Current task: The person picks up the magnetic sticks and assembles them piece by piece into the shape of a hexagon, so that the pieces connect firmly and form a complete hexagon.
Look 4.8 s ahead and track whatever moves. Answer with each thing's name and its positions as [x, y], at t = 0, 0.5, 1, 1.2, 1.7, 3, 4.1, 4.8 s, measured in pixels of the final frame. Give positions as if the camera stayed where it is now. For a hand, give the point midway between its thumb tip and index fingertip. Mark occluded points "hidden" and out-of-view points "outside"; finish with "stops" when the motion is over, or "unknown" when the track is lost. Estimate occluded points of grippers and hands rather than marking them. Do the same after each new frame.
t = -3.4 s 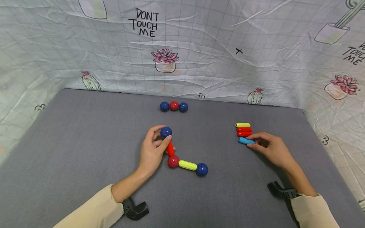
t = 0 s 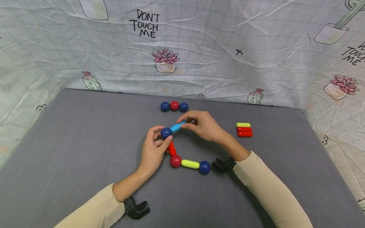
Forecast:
light blue magnetic stick: [178, 127] [170, 130] [168, 129] [168, 130] [166, 130] stops
dark blue magnetic ball: [184, 107] [184, 107] [184, 107] [184, 107] [184, 107] [185, 113] [178, 116] [172, 119]
right hand: [179, 125] [173, 125] [171, 124] [171, 124] [174, 120] [183, 113] [177, 114] [170, 119]

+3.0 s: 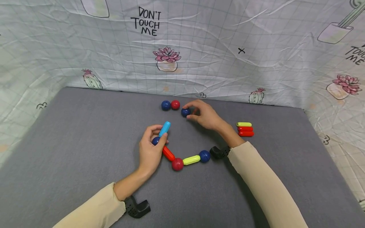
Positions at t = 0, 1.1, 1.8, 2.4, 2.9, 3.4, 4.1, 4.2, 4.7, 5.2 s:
chain of magnetic sticks and balls: [177, 164] [179, 166] [178, 165] [179, 168] [180, 170] stops
light blue magnetic stick: [165, 129] [166, 130] [167, 130] [167, 133] [163, 138] stops
dark blue magnetic ball: [186, 112] [180, 115] [173, 118] [173, 122] [168, 124] [168, 124] stops
left hand: [164, 131] [165, 132] [165, 132] [167, 128] [166, 124] stops
right hand: [184, 113] [178, 114] [171, 118] [171, 122] [177, 122] [210, 125] [251, 134] [251, 135] [250, 136] [248, 137]

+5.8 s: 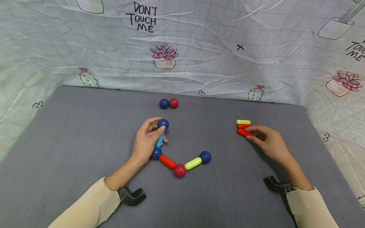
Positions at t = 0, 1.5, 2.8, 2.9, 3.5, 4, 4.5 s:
light blue magnetic stick: [160, 140] [160, 140] [161, 142] [161, 142] [159, 147] [158, 149] [157, 149]
dark blue magnetic ball: [163, 124] [163, 125] [164, 126] [164, 126] [160, 130] [157, 131] [154, 132]
red magnetic stick: [245, 133] [197, 120] [177, 123] [177, 123] [173, 125] [171, 124] [167, 124]
right hand: [247, 134] [197, 122] [177, 122] [177, 122] [172, 123] [176, 114] [174, 105]

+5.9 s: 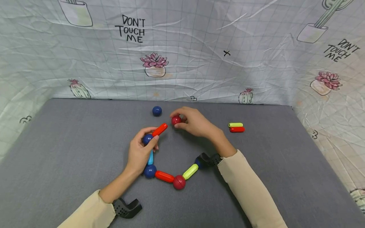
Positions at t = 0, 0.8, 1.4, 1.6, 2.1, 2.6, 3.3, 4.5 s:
red magnetic ball: [176, 120] [178, 115] [173, 120] [172, 120] [169, 123] stops
right hand: [171, 122] [175, 115] [170, 120] [169, 121] [167, 123] [176, 123] [225, 126] [236, 132]

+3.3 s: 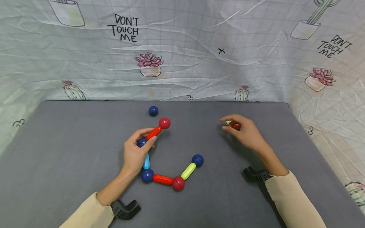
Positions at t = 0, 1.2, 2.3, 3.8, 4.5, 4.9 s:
light blue magnetic stick: [147, 161] [146, 161] [146, 161] [142, 172] [142, 180] [142, 181]
dark blue magnetic ball: [143, 143] [142, 143] [142, 142] [135, 159] [134, 166] [134, 168]
red magnetic stick: [154, 133] [154, 132] [154, 132] [142, 144] [139, 152] [139, 154]
red magnetic ball: [165, 124] [164, 124] [165, 123] [148, 130] [143, 135] [142, 136]
red magnetic stick: [234, 127] [232, 129] [197, 125] [162, 126] [157, 130] [156, 131]
left hand: [154, 134] [153, 134] [154, 134] [147, 130] [149, 133] [149, 133]
right hand: [221, 125] [232, 130] [196, 126] [162, 126] [156, 129] [157, 115]

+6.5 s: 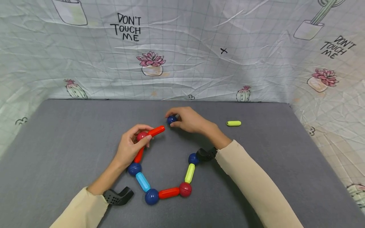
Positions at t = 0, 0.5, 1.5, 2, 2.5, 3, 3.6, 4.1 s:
dark blue magnetic ball: [172, 120] [177, 120] [168, 128] [169, 130] [169, 131] stops
right hand: [166, 121] [173, 120] [165, 128] [166, 130] [201, 124] [232, 122] [233, 124] [228, 123]

